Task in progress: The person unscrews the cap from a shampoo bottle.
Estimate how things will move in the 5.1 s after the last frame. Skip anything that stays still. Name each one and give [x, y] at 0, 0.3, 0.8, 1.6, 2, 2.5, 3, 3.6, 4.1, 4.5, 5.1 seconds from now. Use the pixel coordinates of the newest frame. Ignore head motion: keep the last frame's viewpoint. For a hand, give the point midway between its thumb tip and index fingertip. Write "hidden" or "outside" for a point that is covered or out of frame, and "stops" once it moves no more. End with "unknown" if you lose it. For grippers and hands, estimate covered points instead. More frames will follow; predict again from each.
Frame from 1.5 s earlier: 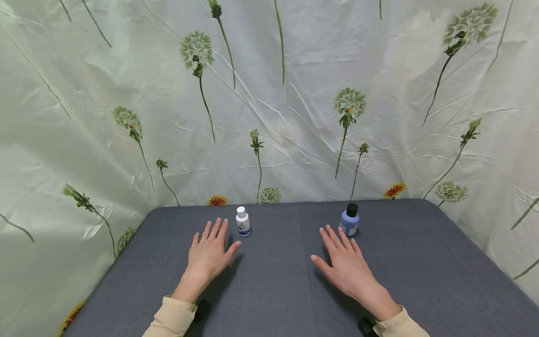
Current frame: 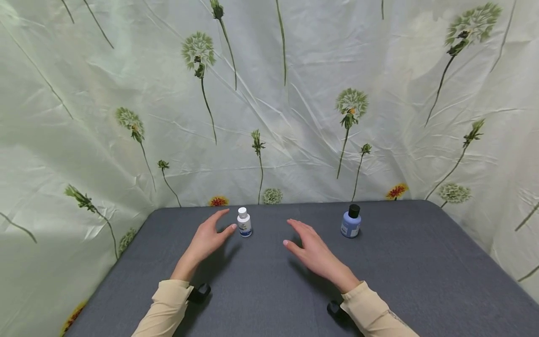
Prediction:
left hand: [228, 219] [229, 219] [228, 220] [232, 218] [234, 218] [236, 215] [239, 212] [241, 212] [240, 212] [240, 210] [244, 210]
right hand: [283, 232] [274, 229] [266, 228] [257, 226] [253, 226] [249, 224] [245, 223] stops

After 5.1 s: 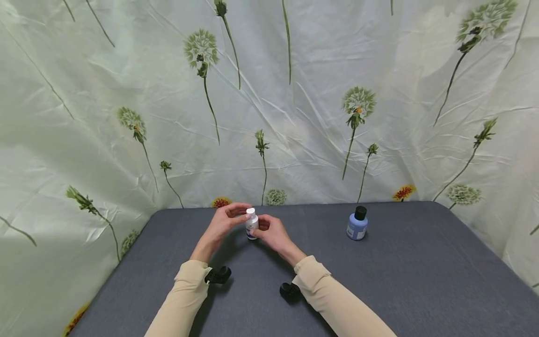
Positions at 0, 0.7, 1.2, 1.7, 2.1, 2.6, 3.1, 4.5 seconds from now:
small white shampoo bottle: [252, 227] [261, 229] [268, 230] [277, 232] [285, 235] [292, 238] [298, 245] [302, 248]
small white bottle cap: [251, 213] [259, 213] [267, 214] [274, 216] [283, 218] [291, 220] [296, 227] [296, 231]
left hand: [248, 212] [257, 213] [265, 214] [273, 216] [281, 218] [289, 221] [295, 227] [297, 232]
right hand: [248, 226] [257, 228] [264, 229] [273, 231] [281, 232] [289, 237] [295, 242] [297, 247]

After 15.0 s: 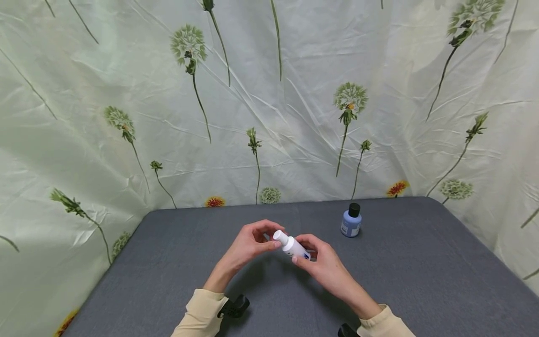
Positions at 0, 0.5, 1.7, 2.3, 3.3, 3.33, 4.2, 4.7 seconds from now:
small white shampoo bottle: [296, 249] [296, 248] [299, 243] [300, 242] [296, 246] [296, 246] [285, 235] [276, 228]
small white bottle cap: [280, 237] [278, 234] [276, 236] [272, 236] [267, 243] [267, 243] [249, 235] [241, 229]
left hand: [280, 238] [278, 232] [278, 236] [274, 241] [267, 246] [267, 246] [250, 239] [241, 233]
right hand: [289, 250] [290, 250] [294, 244] [296, 242] [291, 245] [291, 244] [280, 235] [271, 228]

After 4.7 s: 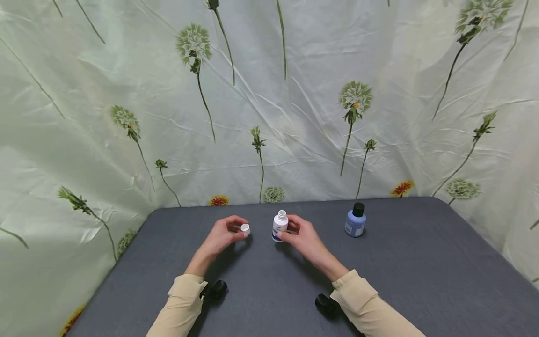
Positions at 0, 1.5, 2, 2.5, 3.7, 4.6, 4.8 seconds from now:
small white shampoo bottle: [280, 227] [262, 223] stops
left hand: [245, 232] [235, 231] [234, 233] [234, 232] [239, 236] [267, 242] [273, 243]
right hand: [275, 227] [257, 222] [259, 223] [260, 224] [279, 230] [298, 236] [302, 239]

